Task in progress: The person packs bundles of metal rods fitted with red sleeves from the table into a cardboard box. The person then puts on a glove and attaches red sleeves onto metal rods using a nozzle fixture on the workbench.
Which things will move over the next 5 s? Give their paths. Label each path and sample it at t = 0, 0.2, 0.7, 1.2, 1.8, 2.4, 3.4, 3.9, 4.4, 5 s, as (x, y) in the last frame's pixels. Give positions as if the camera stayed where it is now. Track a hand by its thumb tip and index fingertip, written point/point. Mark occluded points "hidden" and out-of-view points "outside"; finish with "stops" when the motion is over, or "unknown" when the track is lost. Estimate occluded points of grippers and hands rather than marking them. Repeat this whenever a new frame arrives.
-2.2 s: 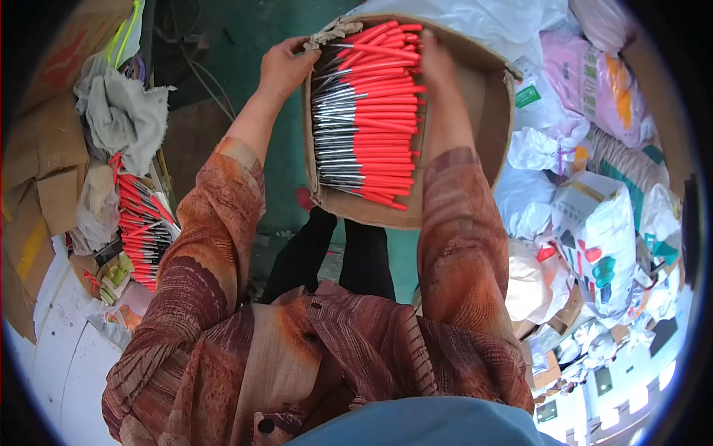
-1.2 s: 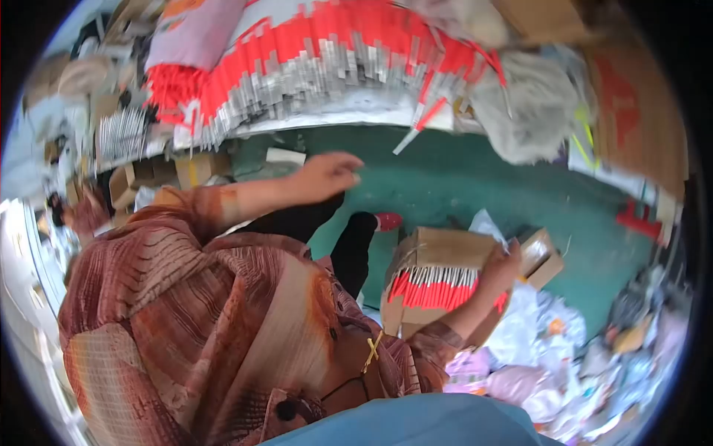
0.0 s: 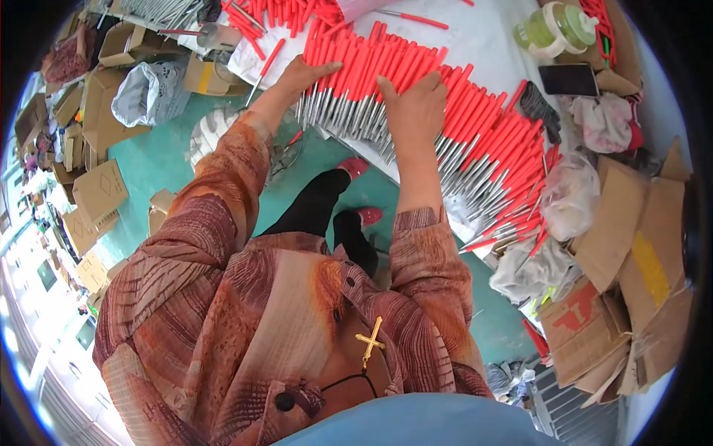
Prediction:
bundle of red-sleeved metal rods: (343, 80) (348, 82) (382, 86) (478, 176) (387, 349) (362, 341) (368, 326) (366, 329) hidden hidden
metal rod with red sleeve: (265, 70) (265, 70) (265, 70) (265, 70) (265, 70) (265, 70) (265, 70) (265, 70) (273, 56) (313, 35)
left hand: (340, 64)/(332, 60) (351, 67)/(348, 62) (380, 76)/(380, 62) (452, 185)/(470, 150) (379, 354)/(391, 343) (369, 338)/(366, 334) (360, 319)/(357, 313) (359, 310)/(361, 301) (276, 65)/(270, 49) (322, 61)/(317, 42)
right hand: (381, 82)/(438, 77) (361, 79)/(427, 71) (382, 69)/(413, 64) (474, 200)/(503, 170) (384, 356)/(393, 345) (372, 338)/(367, 330) (354, 319)/(374, 327) (370, 335)/(371, 342) (378, 185)/(391, 172) (444, 103)/(484, 113)

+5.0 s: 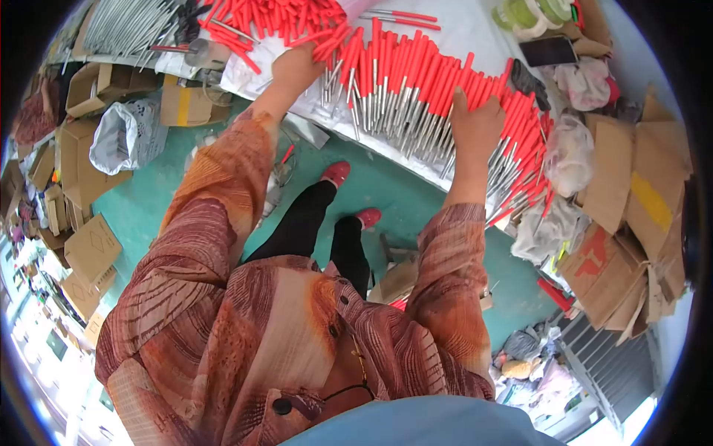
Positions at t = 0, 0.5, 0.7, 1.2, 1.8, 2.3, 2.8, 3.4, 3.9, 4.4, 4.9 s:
bundle of red-sleeved metal rods: (399, 87) (401, 89) (400, 85) (436, 81) (316, 40) (303, 45) (416, 241) (400, 339) (412, 325) (409, 323) hidden
left hand: (324, 65)/(315, 47) (386, 66)/(353, 60) (414, 77)/(380, 62) (453, 83)/(447, 62) (305, 77)/(298, 27) (300, 49)/(295, 15) (425, 254)/(434, 225) (414, 344)/(408, 341) (417, 331)/(418, 319) (407, 338)/(408, 333) (361, 181)/(356, 174)
right hand: (460, 90)/(496, 95) (430, 76)/(477, 96) (421, 72)/(471, 87) (459, 71)/(459, 61) (301, 74)/(347, 6) (293, 36)/(318, 4) (435, 253)/(450, 227) (419, 343)/(412, 336) (430, 333)/(438, 336) (410, 330)/(409, 332) (455, 277)/(467, 267)

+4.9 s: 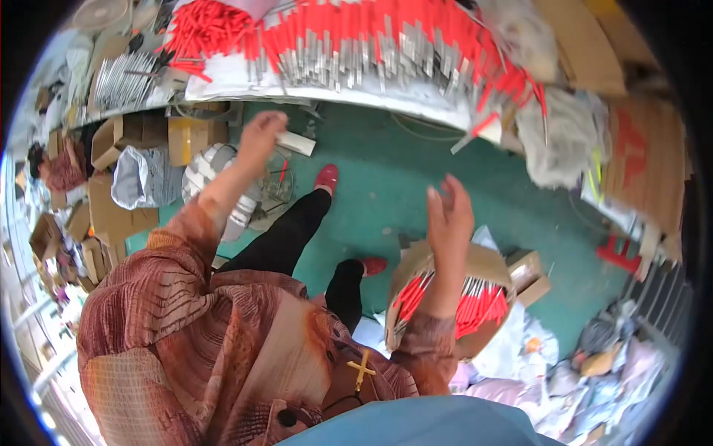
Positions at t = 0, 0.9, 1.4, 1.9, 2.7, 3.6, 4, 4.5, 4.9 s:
bundle of red-sleeved metal rods: (334, 42) (303, 39) (336, 24) (253, 6) (257, 13) (410, 322) (443, 348) (432, 336) (424, 332)
left hand: (281, 117)/(284, 119) (297, 31)/(295, 36) (333, 15)/outside (246, 36)/(238, 0) outside (416, 309)/(415, 308) (438, 344)/(441, 338) (411, 339)/(410, 333) (400, 329)/(399, 325)
right hand: (432, 192)/(449, 178) (305, 25)/(350, 9) (341, 10)/(350, 15) (235, 29)/outside outside (415, 320)/(426, 301) (441, 347)/(455, 326) (455, 328)/(470, 332) (428, 339)/(429, 337)

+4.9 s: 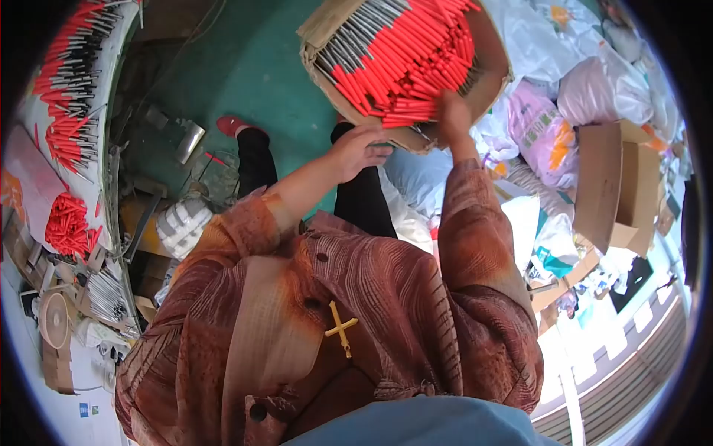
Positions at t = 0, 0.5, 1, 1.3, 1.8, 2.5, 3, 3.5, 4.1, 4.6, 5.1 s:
bundle of red-sleeved metal rods: hidden hidden (79, 124) (79, 124) (79, 124) (79, 124) (79, 124) (79, 124) (66, 128) (42, 136) (71, 180)
metal rod with red sleeve: (98, 204) (98, 204) (98, 204) (99, 200) (91, 197) (39, 174) (52, 173) (66, 172) hidden hidden hidden
left hand: (379, 130)/(382, 126) (286, 158)/(290, 148) (101, 233)/(107, 229) (95, 198)/(97, 210) (88, 194)/(94, 207) (38, 174)/(40, 171) (48, 150)/(51, 152) (63, 163)/(72, 169) (45, 149)/(48, 148) unknown
right hand: (442, 101)/(440, 98) (440, 14)/(447, 6) outside (71, 154)/(66, 150) (75, 124)/(71, 121) (25, 166)/(31, 156) unknown

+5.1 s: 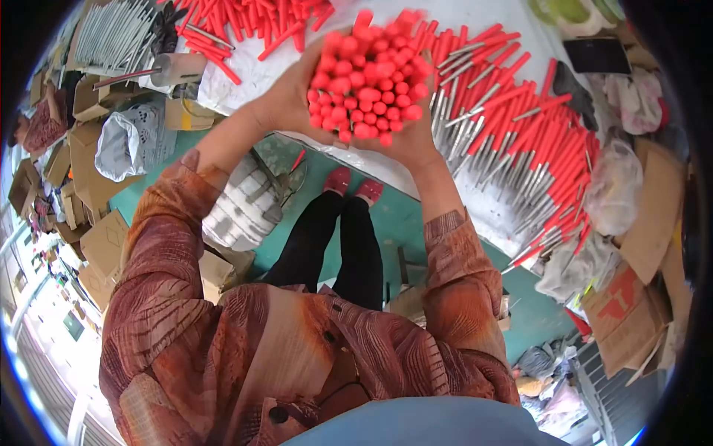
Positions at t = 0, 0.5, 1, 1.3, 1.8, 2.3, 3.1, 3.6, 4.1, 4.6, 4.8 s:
bundle of red-sleeved metal rods: (368, 84) (353, 51) (441, 195) (418, 319) (404, 363) (415, 343) hidden hidden hidden hidden hidden
metal rod with red sleeve: (415, 165) (415, 165) (415, 165) (415, 165) (415, 165) (415, 165) (415, 165) (391, 171) (354, 232) stops
metal rod with red sleeve: hidden hidden hidden hidden (396, 293) (396, 293) (379, 198) (392, 210) (360, 240) (356, 243) (353, 241)
metal rod with red sleeve: (297, 161) (297, 161) (297, 161) (297, 161) (297, 161) (297, 161) hidden hidden (298, 162) (291, 158) (301, 198)
left hand: (346, 138)/(348, 32) (341, 79)/(343, 12) (521, 192)/(522, 156) (447, 343)/(452, 321) (414, 374)/(416, 364) (409, 363)/(409, 341) (402, 169)/(400, 156) (387, 175)/(385, 168) (298, 176)/(290, 169) (294, 168)/(288, 166) (303, 189)/(303, 195)
right hand: (344, 144)/(413, 53) (335, 84)/(376, 24) (518, 246)/(524, 187) (439, 358)/(452, 335) (414, 384)/(419, 370) (437, 353)/(445, 360) (372, 200)/(375, 198) (383, 207)/(388, 206) (351, 240)/(354, 238) (351, 243)/(353, 237) (343, 239)/(343, 235)

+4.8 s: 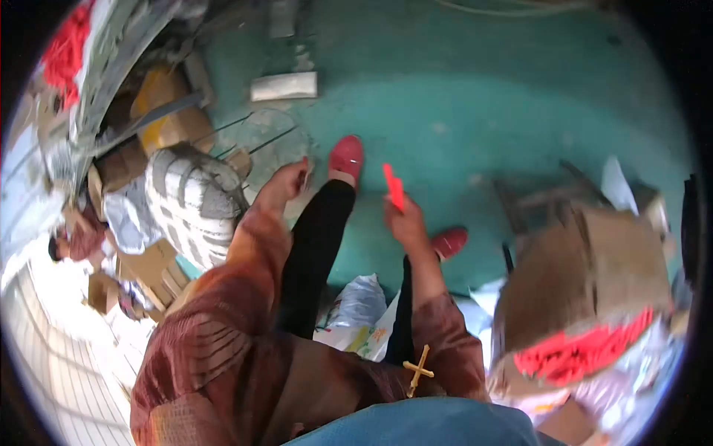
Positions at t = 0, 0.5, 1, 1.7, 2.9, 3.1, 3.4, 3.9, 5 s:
metal rod with red sleeve: (391, 184) (517, 430) hidden hidden hidden hidden hidden hidden hidden
metal rod with red sleeve: (399, 196) outside hidden hidden hidden hidden hidden hidden hidden
metal rod with red sleeve: (304, 173) outside hidden hidden hidden hidden hidden hidden hidden
left hand: (306, 162)/(309, 170) (435, 426)/(463, 410) (379, 438)/(385, 415) unknown
right hand: (387, 203)/(387, 197) (475, 437)/(508, 413) (521, 386)/(538, 384) unknown

